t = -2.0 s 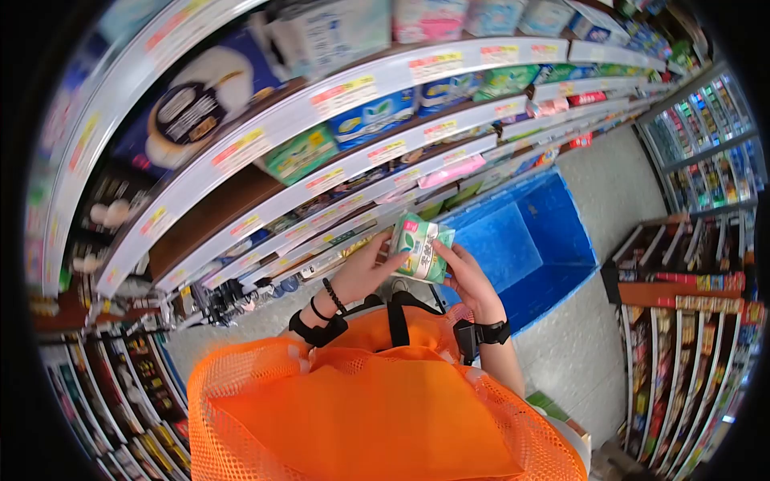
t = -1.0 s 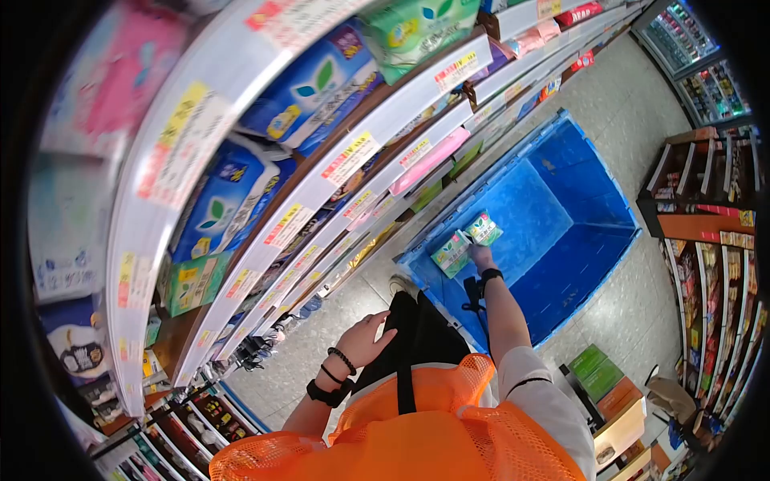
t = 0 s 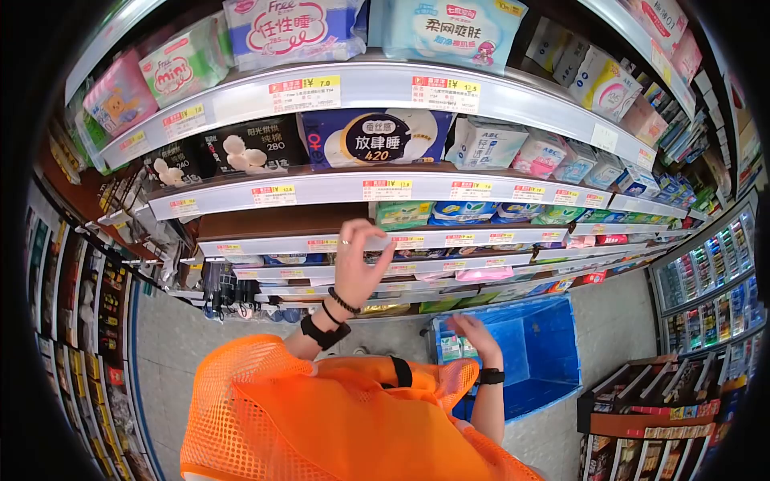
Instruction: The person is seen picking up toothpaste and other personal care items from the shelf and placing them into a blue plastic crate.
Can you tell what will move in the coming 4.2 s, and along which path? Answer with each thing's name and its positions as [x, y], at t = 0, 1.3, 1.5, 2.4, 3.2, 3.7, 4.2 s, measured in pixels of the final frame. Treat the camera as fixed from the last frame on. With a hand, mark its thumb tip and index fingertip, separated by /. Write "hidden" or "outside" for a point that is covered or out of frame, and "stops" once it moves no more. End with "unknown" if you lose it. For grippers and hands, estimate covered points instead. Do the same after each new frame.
green sanitary pad pack with yellow label: [404, 214] [427, 277] [443, 292] [499, 344] [487, 322] stops
left hand: [393, 248]/[384, 236] [419, 279]/[411, 266] [435, 297]/[427, 280] [471, 333]/[472, 329] [473, 332]/[473, 328] [467, 336]/[469, 332] [492, 265]/[502, 256]
right hand: [455, 318]/[449, 322] [444, 309]/[457, 284] [455, 301]/[467, 286] [513, 334]/[508, 343] [495, 316]/[496, 329] [478, 322]/[466, 330] [473, 355]/[470, 356]

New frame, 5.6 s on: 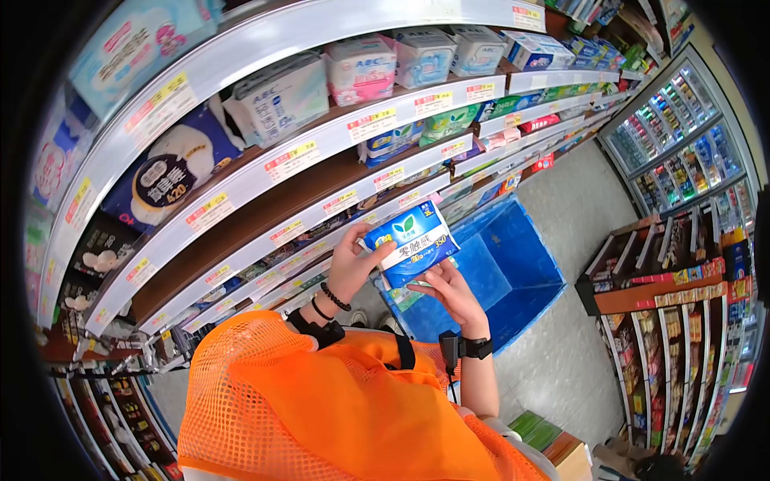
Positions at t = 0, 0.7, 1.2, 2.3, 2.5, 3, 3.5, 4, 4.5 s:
blue 350 sanitary pad pack: [411, 244] [478, 270] [470, 252] [472, 252] [473, 249] stops
blue and purple 300 sanitary pad pack: [392, 143] [392, 143] [392, 143] [392, 143] [392, 143] [392, 143] [393, 146] [409, 205] [429, 247]
left hand: [393, 247]/[379, 230] [419, 290]/[418, 280] [419, 288]/[419, 281] [417, 288]/[417, 283] [418, 288]/[418, 281] [428, 207]/[434, 195] [404, 141]/[382, 126] [412, 207]/[403, 186] [427, 234]/[418, 217]
right hand: [427, 272]/[423, 253] [488, 262]/[485, 269] [478, 243]/[482, 250] [472, 245]/[477, 253] [467, 240]/[475, 247] [430, 277]/[426, 282] [431, 261]/[426, 264] [437, 238]/[437, 228] [446, 237]/[445, 235]

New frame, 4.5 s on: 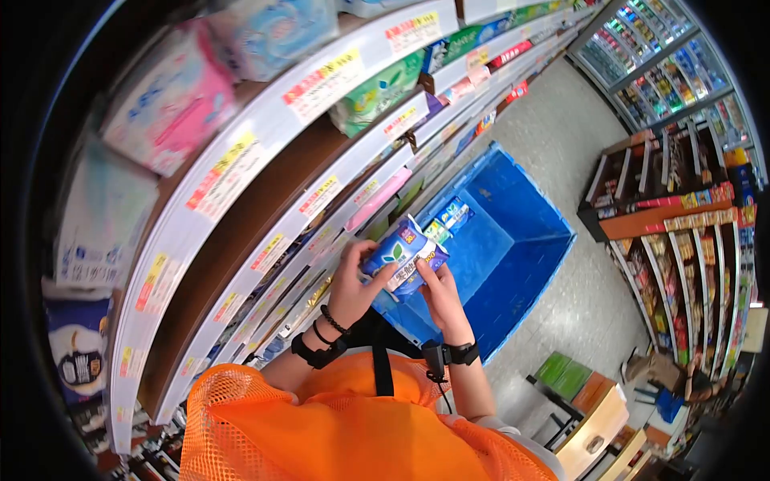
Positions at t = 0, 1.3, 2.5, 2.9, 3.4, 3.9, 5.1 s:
blue and purple 300 sanitary pad pack: [405, 256] [416, 295] stops
mint green 22.5 sanitary pad pack: [378, 94] [378, 94] [388, 99] [432, 206] [421, 254] [449, 269] [437, 270]
left hand: [391, 269]/[375, 247] [395, 299]/[393, 280] [378, 135]/[351, 104] [415, 241]/[397, 208] [409, 268]/[392, 241] [408, 293]/[405, 281] [403, 294]/[407, 288]
right hand: [419, 263]/[418, 252] [426, 277]/[429, 285] [430, 268]/[415, 267] [448, 264]/[436, 247] [436, 260]/[432, 260] [455, 265]/[462, 269] [456, 266]/[462, 280]

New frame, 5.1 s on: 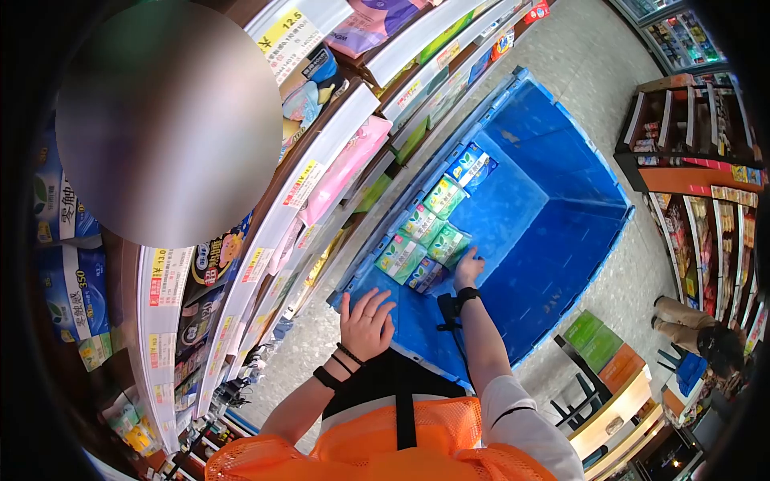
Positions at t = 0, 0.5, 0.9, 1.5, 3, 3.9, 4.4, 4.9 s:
blue and purple 300 sanitary pad pack: [426, 275] [426, 275] [426, 275] [426, 275] [426, 275] [440, 280] [431, 301] [247, 409]
mint green 22.5 sanitary pad pack: [449, 245] [458, 251] [467, 273] [168, 176] [178, 13] stops
left hand: [389, 317]/[393, 309] [390, 338]/[387, 322] [410, 413]/[343, 337] unknown
right hand: [471, 245]/[480, 259] [457, 255]/[466, 260] [473, 360]/[469, 323] [450, 457]/[433, 423] [458, 277]/[451, 284] [446, 282]/[452, 281] [471, 376]/[456, 357] outside

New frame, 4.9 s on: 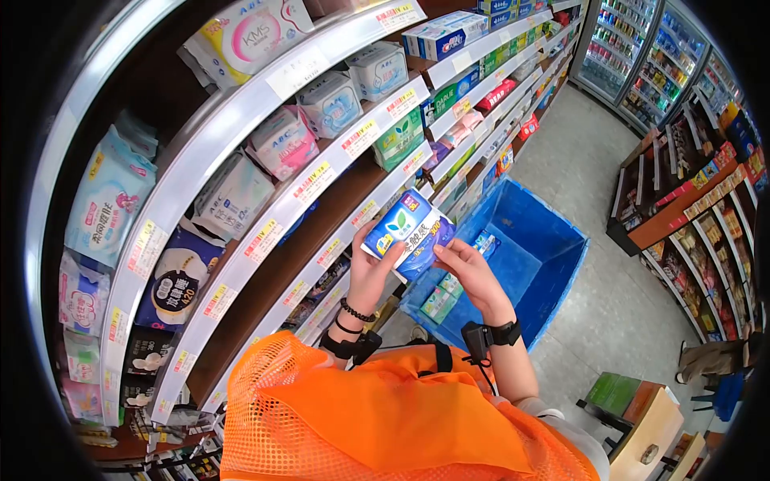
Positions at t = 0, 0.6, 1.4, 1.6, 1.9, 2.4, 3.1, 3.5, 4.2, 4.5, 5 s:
blue 350 sanitary pad pack: [485, 247] [485, 247] [485, 247] [485, 247] [488, 246] [497, 249] [409, 283] [354, 313] [304, 255] [316, 240] [314, 236]
blue and purple 300 sanitary pad pack: [409, 236] [355, 176] [361, 183] stops
left hand: [398, 245]/[376, 222] [352, 182]/[335, 178] [454, 303]/[455, 293] [455, 306]/[456, 302] [453, 305]/[456, 301] [455, 306]/[456, 300] [383, 305]/[375, 289] [315, 355]/[311, 332] [276, 283]/[266, 268] [296, 270]/[283, 261] [396, 305]/[383, 288]
right hand: [439, 248]/[430, 249] [463, 272]/[451, 278] [472, 284]/[467, 291] [483, 268]/[481, 276] [490, 248]/[491, 257] [497, 248]/[496, 253] [413, 312]/[415, 303] [374, 339]/[384, 319] [389, 345]/[386, 341] [402, 339]/[396, 338] [437, 297]/[433, 306]

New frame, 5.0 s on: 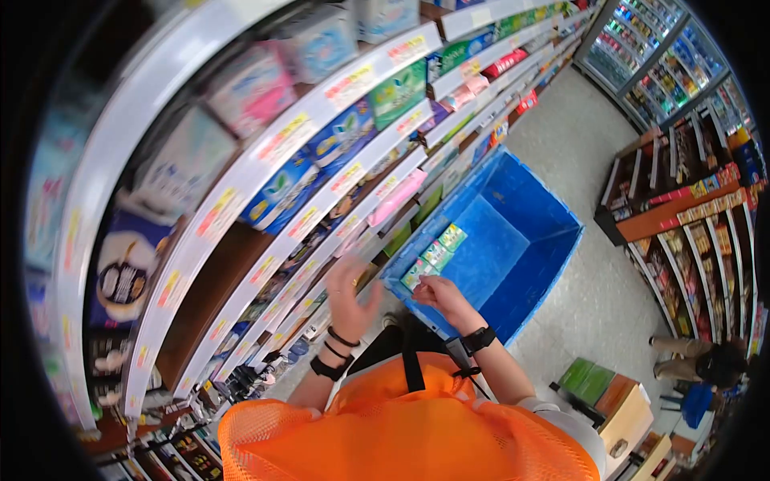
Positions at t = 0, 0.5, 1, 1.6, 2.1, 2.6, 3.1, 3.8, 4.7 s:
green sanitary pad pack with yellow label: [452, 237] [452, 237] [455, 240] [432, 246] [354, 285] [224, 300] [239, 259] [236, 253] [236, 253]
left hand: [378, 287]/[364, 267] [444, 300]/[440, 290] [444, 298]/[441, 287] [427, 268]/[403, 238] [327, 330]/[317, 294] [212, 338]/[198, 312] [225, 290]/[213, 271] [283, 301]/[254, 295] [443, 306]/[443, 303]
right hand: [424, 276]/[418, 285] [460, 243]/[463, 252] [458, 236]/[460, 241] [451, 264]/[451, 270] [377, 311]/[380, 281] [348, 340]/[344, 328] [380, 322]/[374, 316] [413, 289]/[413, 298] [444, 260]/[446, 269]

